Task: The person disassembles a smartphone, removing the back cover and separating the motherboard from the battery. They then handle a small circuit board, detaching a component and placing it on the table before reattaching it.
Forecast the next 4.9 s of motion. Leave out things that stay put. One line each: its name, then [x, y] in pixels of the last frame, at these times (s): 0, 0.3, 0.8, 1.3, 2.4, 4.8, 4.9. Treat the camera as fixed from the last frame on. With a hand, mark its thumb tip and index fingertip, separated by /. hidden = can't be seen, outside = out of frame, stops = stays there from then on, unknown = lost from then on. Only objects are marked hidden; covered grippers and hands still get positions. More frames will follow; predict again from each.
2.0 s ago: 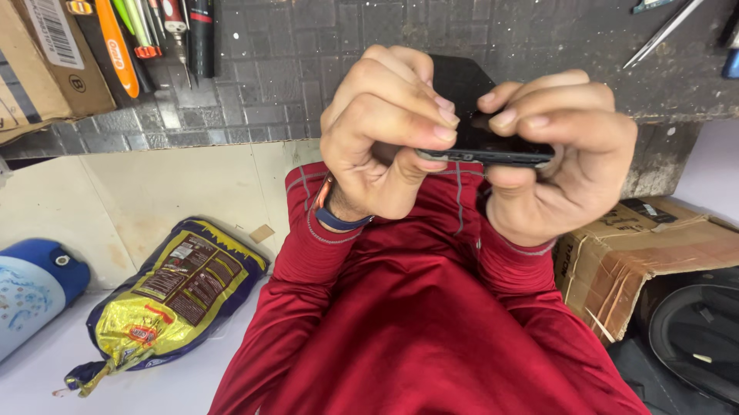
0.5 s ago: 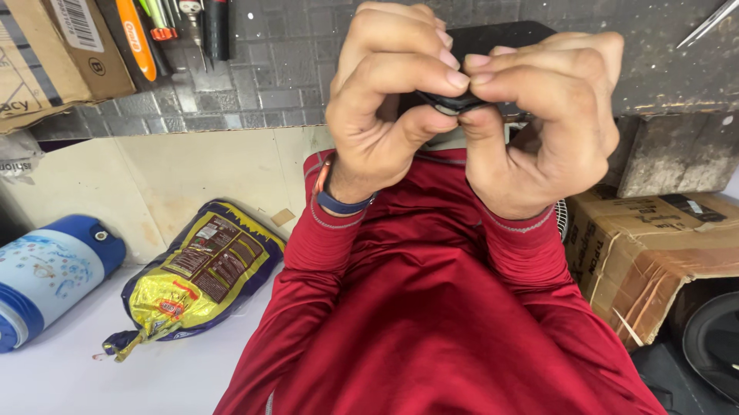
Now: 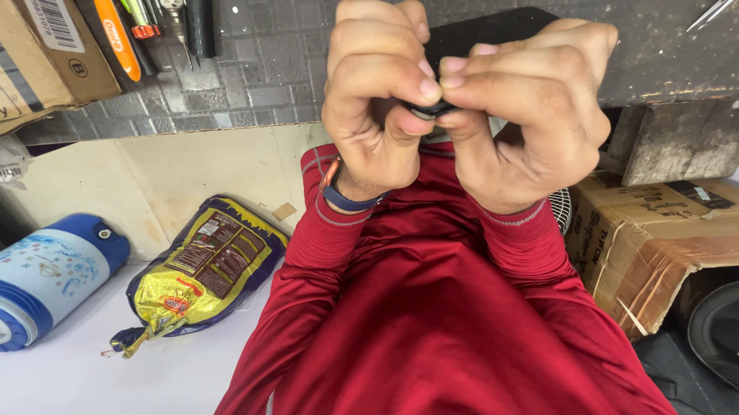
black smartphone with exposed battery: [456, 88] [446, 75] [447, 57] [427, 52] [410, 55] hidden hidden
left hand: [426, 136]/[428, 83] [413, 120]/[417, 68] [409, 101]/[419, 54] [400, 98]/[412, 15] [387, 68]/[396, 47] unknown
right hand: [420, 101]/[459, 74] [407, 85]/[449, 65] [407, 83]/[458, 92] [408, 81]/[448, 83] [428, 64]/[486, 34] unknown

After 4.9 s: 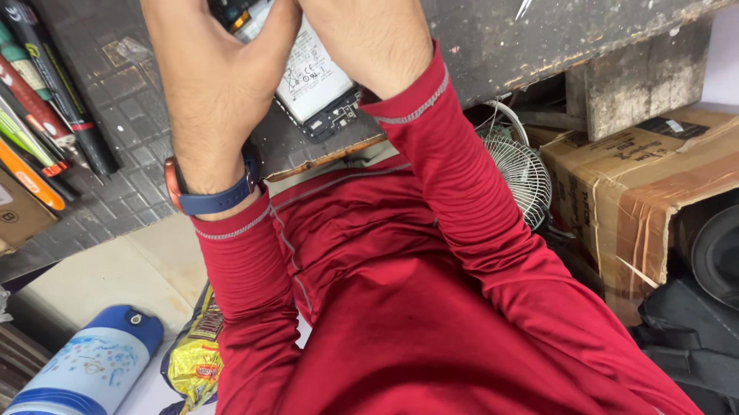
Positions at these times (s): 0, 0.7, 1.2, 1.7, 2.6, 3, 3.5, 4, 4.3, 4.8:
black smartphone with exposed battery: hidden [283, 56] [260, 53] [254, 33] [235, 50] [235, 58] [231, 61] [246, 59] [243, 67] [243, 67]
black plastic cover with copper foil: hidden hidden [142, 46] [129, 34] [147, 39] [164, 41] [160, 41] [155, 37] [142, 54] [137, 73]

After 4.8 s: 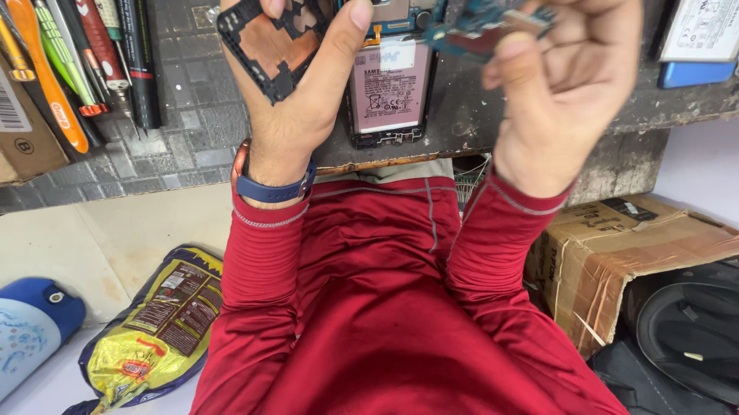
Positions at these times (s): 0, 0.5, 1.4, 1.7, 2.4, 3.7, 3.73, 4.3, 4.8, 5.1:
black plastic cover with copper foil: [273, 44] [266, 45] [259, 46] [255, 44] [258, 44] stops
teal circuit board: [485, 29] [405, 19] [403, 18] [396, 12] [389, 10] [383, 15] [383, 14] [386, 13] [389, 15] [389, 22]
left hand: [362, 14]/[298, 23] [354, 14]/[299, 26] [345, 5]/[294, 24] [340, 3]/[293, 24] outside/[313, 30] [344, 8]/outside [343, 9]/[344, 0] outside/[327, 33] [339, 4]/[330, 22] [338, 10]/[331, 19]
right hand: [516, 35]/[566, 6] [464, 2]/outside [452, 18]/[493, 14] [449, 2]/outside outside outside outside outside outside outside

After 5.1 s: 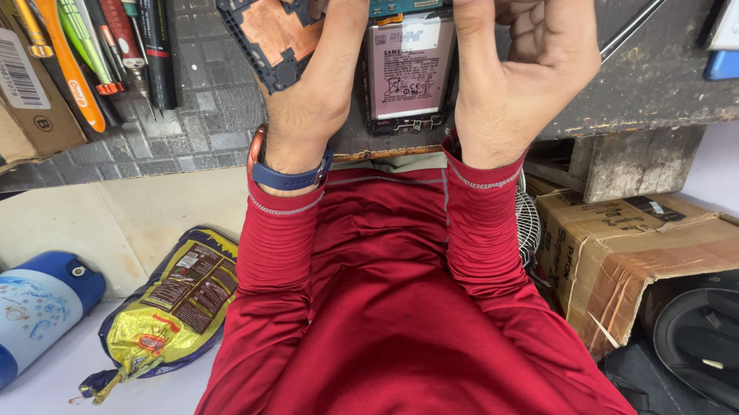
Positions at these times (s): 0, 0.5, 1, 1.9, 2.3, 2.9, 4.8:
teal circuit board: [409, 6] [407, 6] [409, 11] [408, 19] [410, 24] hidden [515, 27]
left hand: outside/[348, 1] outside [354, 4]/outside [348, 10]/outside unknown
right hand: outside outside outside outside [466, 17]/[480, 43] [631, 7]/[616, 21] [553, 16]/outside

